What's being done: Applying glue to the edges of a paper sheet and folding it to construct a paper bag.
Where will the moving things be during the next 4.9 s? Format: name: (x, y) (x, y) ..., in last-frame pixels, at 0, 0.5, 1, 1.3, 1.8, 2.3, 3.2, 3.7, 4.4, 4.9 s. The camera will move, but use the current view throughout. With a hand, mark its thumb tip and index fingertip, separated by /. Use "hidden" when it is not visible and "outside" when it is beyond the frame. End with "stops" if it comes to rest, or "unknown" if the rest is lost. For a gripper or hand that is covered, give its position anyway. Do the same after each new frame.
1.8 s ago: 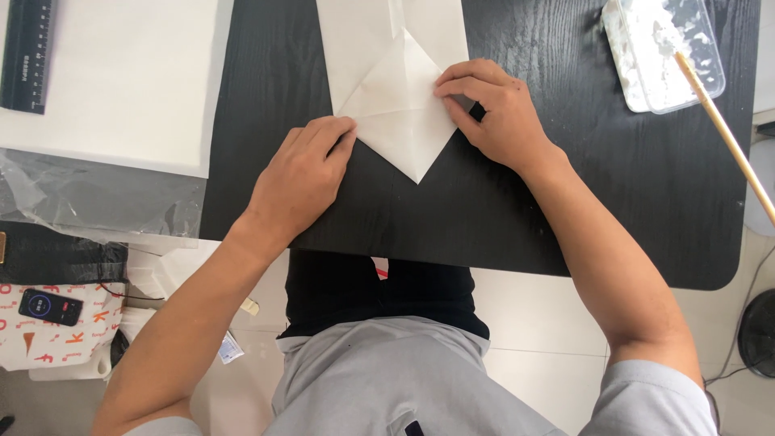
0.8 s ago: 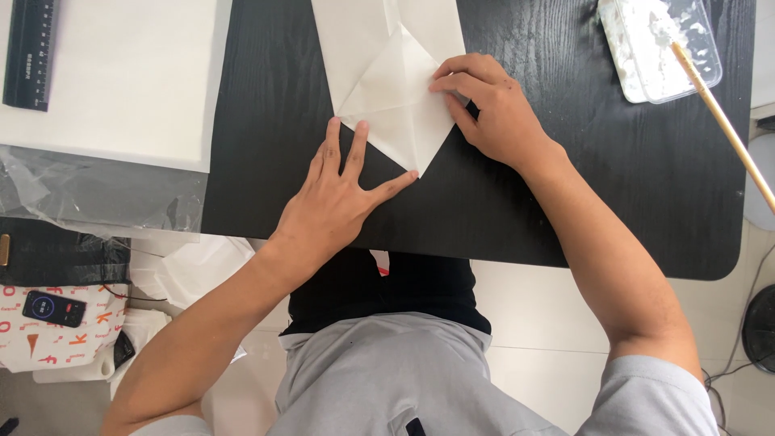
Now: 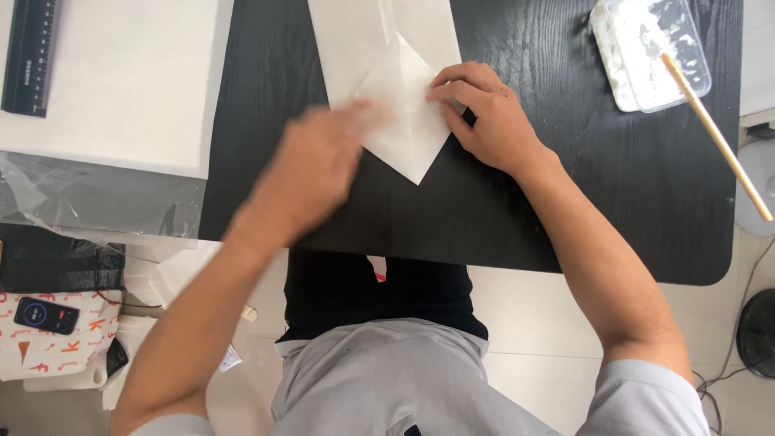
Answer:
folded white paper bag: (397, 78) (398, 73) (399, 71) (400, 70) (400, 71) (399, 70) (396, 67) (395, 66) (401, 62) (400, 59)
left hand: (352, 142)/(387, 116) (362, 85)/(366, 66) (380, 59)/(379, 52) (395, 43)/(400, 34) (402, 28)/(405, 32) (363, 82)/(373, 35) (367, 68)/(372, 59) (365, 71)/(372, 76) (371, 91)/(379, 97) (372, 100)/(399, 100)
right hand: (447, 103)/(430, 101) (445, 102)/(446, 67) (442, 102)/(437, 78) (444, 102)/(438, 77) (444, 102)/(437, 77) (444, 95)/(437, 74) (428, 69)/(430, 53) (429, 71)/(427, 67) (441, 85)/(430, 86) (443, 95)/(424, 94)

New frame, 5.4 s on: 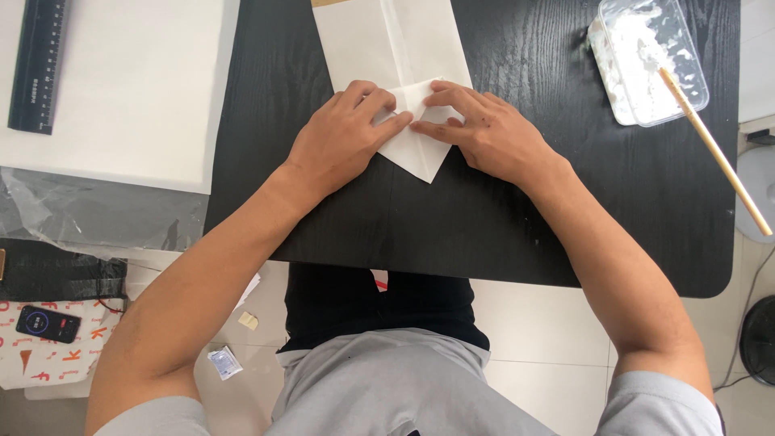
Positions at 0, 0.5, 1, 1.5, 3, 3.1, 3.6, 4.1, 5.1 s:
wooden-handled glue brush: (707, 139) (707, 139) (707, 139) (707, 139) (752, 42) (737, 55) (570, 131) (508, 148) (504, 149)
left hand: (383, 119)/(404, 113) (382, 127)/(399, 128) (383, 139)/(400, 133) (377, 114)/(380, 112) (365, 101)/(380, 85) (364, 99)/(380, 82) (364, 100)/(379, 83) (370, 106)/(380, 84) (371, 106)/(380, 84)
right hand: (453, 118)/(415, 122) (452, 117)/(417, 131) (458, 128)/(419, 135) (553, 161)/(551, 140) outside/(763, 87) outside/(731, 89) (563, 124)/(555, 121) (487, 142)/(487, 140) (484, 143)/(485, 141)

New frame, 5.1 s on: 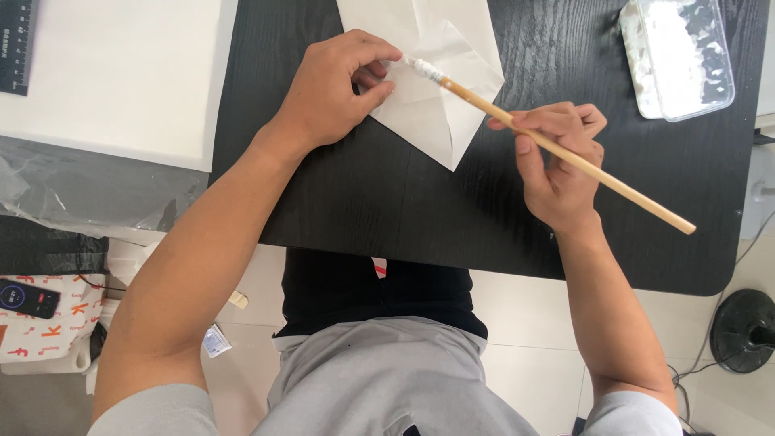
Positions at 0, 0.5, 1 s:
wooden-handled glue brush: (541, 139) (549, 143) (566, 135)
right hand: (520, 130)/(519, 129) (523, 132)/(523, 130) (544, 125)/(540, 118)

